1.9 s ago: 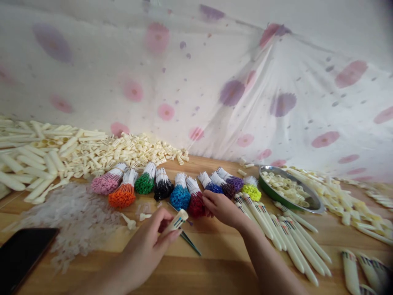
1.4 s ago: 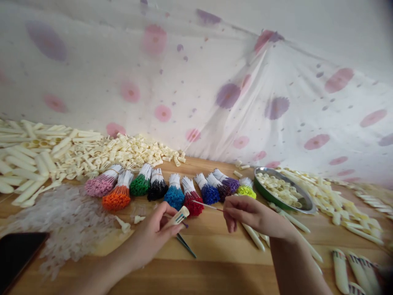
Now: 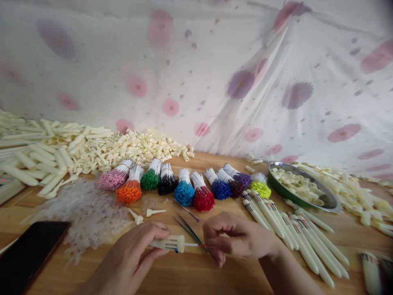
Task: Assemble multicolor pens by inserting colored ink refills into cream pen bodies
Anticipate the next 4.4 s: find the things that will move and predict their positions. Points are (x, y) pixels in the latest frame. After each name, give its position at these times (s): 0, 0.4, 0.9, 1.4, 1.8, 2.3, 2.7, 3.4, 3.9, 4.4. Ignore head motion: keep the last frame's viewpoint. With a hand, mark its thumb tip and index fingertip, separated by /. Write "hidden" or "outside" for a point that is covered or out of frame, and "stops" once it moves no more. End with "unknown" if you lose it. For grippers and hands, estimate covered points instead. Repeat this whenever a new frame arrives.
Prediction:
cream multicolor pen body: (168, 243) (169, 243) (163, 235) (159, 232) (151, 228) (150, 230) (152, 232) (160, 232) (164, 235) (160, 230)
red ink refill: (187, 245) (178, 242) (163, 235) hidden hidden hidden hidden hidden hidden hidden
teal metal tweezers: (192, 234) (192, 234) (192, 234) (185, 221) (204, 200) (183, 249) (181, 246) (189, 236) (189, 236) (190, 230)
left hand: (161, 246)/(169, 239) (160, 246)/(170, 239) (156, 239)/(164, 232) (154, 236)/(160, 231) (144, 225)/(146, 225) (134, 228)/(142, 227) (135, 230)/(144, 229) (150, 236)/(161, 224) (155, 238)/(168, 223) (151, 232)/(161, 224)
right hand: (208, 245)/(224, 259) (200, 240)/(204, 253) (188, 231)/(196, 225) (191, 226)/(186, 226) (203, 201)/(199, 207) (181, 249)/(181, 259) (181, 247)/(181, 258) (192, 233)/(197, 248) (193, 237)/(200, 253) (192, 234)/(199, 246)

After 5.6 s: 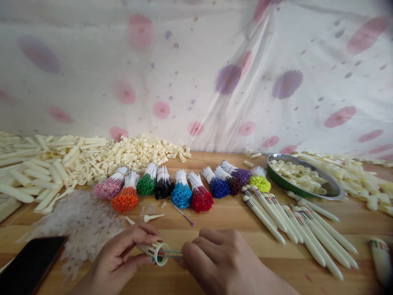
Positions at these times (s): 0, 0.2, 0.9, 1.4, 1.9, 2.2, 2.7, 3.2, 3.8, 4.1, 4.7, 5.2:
cream multicolor pen body: (155, 251) (156, 252) (145, 227) (140, 221) (141, 223) (142, 224) (141, 225) (139, 225) (139, 223) (144, 226) (144, 225) (153, 234)
dark blue ink refill: hidden hidden hidden hidden hidden hidden hidden hidden (189, 223) (183, 222) (187, 225) (180, 233)
teal metal tweezers: (179, 255) (179, 255) (192, 210) (188, 233) stops
left hand: (148, 251)/(154, 245) (149, 253)/(157, 246) (143, 233)/(143, 228) (140, 229)/(136, 220) (141, 231)/(137, 222) (144, 231)/(141, 223) (144, 231)/(141, 225) (140, 230)/(139, 225) (130, 227)/(139, 221) (131, 228)/(143, 219) (135, 228)/(144, 221) (142, 234)/(153, 227)
right hand: (185, 253)/(191, 273) (186, 256)/(192, 274) (199, 217)/(201, 219) (217, 182)/(220, 188) (215, 183)/(218, 179) (215, 184)/(217, 177) unknown

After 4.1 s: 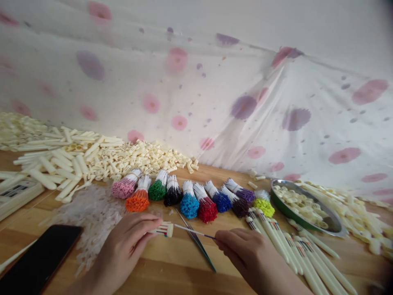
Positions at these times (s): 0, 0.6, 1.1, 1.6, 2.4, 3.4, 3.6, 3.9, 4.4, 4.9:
cream multicolor pen body: (160, 229) (161, 228) (167, 238) (169, 240) (173, 244) (175, 249) (177, 250) (174, 247) (165, 236) (160, 227)
dark blue ink refill: (195, 232) (198, 236) (192, 242) (191, 244) (187, 249) (184, 251) (178, 252) (176, 247) (166, 236) (161, 227)
teal metal tweezers: (200, 245) (200, 245) (200, 245) (200, 245) (200, 245) (200, 245) (200, 245) (200, 245) (195, 233) (200, 235)
left hand: (148, 229)/(160, 222) (153, 229)/(162, 224) (158, 237)/(168, 231) (159, 237)/(170, 232) (164, 240)/(172, 237) (164, 245)/(173, 243) (166, 246)/(175, 244) (166, 245)/(174, 242) (156, 237)/(164, 232) (152, 230)/(160, 225)
right hand: (220, 241)/(218, 254) (224, 239)/(222, 254) (216, 245)/(221, 264) (219, 250)/(217, 265) (216, 255)/(215, 271) (212, 259)/(210, 274) (203, 262)/(197, 270) (195, 252)/(190, 251) (197, 241)/(197, 235) (195, 235)/(197, 238)

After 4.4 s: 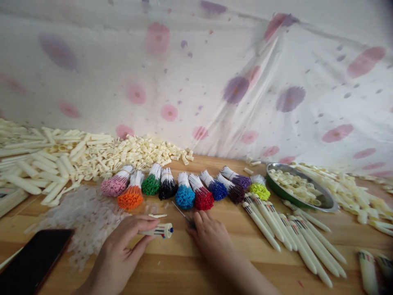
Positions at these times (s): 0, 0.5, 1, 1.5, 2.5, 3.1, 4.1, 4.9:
cream multicolor pen body: (158, 230) (152, 222) (155, 225) (158, 227) (162, 236) (162, 242) (167, 248) (167, 249)
dark blue ink refill: (158, 230) (153, 222) (156, 225) (158, 227) hidden hidden hidden hidden
teal metal tweezers: (191, 223) (193, 225) (185, 236) (187, 235) (183, 239) (189, 252) (188, 254) (193, 251)
left hand: (149, 232)/(156, 227) (143, 226)/(151, 220) (145, 227)/(154, 224) (148, 231)/(157, 224) (151, 236)/(162, 227) (165, 244)/(159, 240) (167, 250)/(165, 243) (166, 254)/(164, 246)
right hand: (194, 229)/(194, 225) (189, 226)/(191, 228) (181, 237)/(187, 245) (186, 235)/(190, 246) (190, 239)/(189, 252) (188, 250)/(190, 262) (196, 248)/(195, 268) (203, 245)/(204, 266)

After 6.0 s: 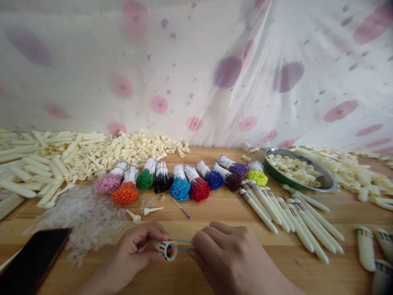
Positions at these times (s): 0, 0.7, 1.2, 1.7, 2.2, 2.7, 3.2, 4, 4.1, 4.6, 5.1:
cream multicolor pen body: (166, 249) (166, 250) (166, 250) (166, 246) (161, 240) (160, 239) (163, 247) (155, 235) (153, 232) (144, 223) (149, 226)
teal metal tweezers: (187, 245) (187, 248) (187, 247) (185, 248) (179, 244) (186, 238) (183, 250) (195, 225) (201, 212) (203, 227) (203, 227)
left hand: (164, 256)/(163, 243) (165, 259)/(165, 244) (164, 257)/(165, 242) (157, 245)/(165, 238) (148, 236)/(158, 236) (153, 240)/(157, 235) (158, 247)/(161, 240) (152, 237)/(152, 232) (150, 235)/(148, 231) (148, 228)/(142, 223) (148, 227)/(146, 225)
right hand: (197, 245)/(202, 263) (201, 243)/(205, 269) (198, 243)/(203, 266) (193, 241)/(199, 263) (190, 250)/(188, 262) (194, 242)/(199, 256) (198, 246)/(201, 272) (196, 224)/(201, 233) (199, 215)/(203, 220) (223, 184)/(225, 191) (236, 175)/(235, 176)

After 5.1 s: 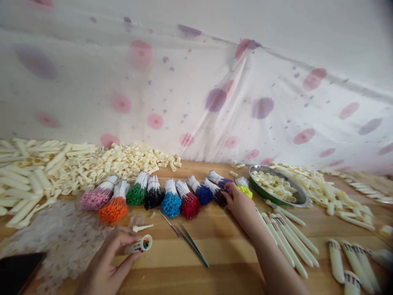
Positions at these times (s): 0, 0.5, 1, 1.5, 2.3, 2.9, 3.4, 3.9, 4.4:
cream multicolor pen body: (139, 246) (141, 247) (140, 249) (140, 250) (140, 250) (142, 246) (145, 250) (148, 255) (146, 253)
dark brown ink refill: hidden hidden hidden hidden (221, 194) (186, 232) (176, 250) (173, 254) (170, 254)
left hand: (137, 247)/(135, 245) (137, 249)/(136, 247) (139, 250)/(137, 247) (140, 253)/(136, 249) (129, 249)/(135, 250) (135, 246)/(140, 242) (134, 250)/(146, 241) (133, 253)/(147, 248) (132, 251)/(145, 247)
right hand: (225, 191)/(224, 191) (223, 188)/(222, 191) (223, 186)/(223, 189) (218, 190)/(221, 191) (227, 196)/(228, 205) (208, 231)/(213, 243) (198, 250)/(201, 263) (197, 255)/(201, 270) (192, 256)/(196, 273)

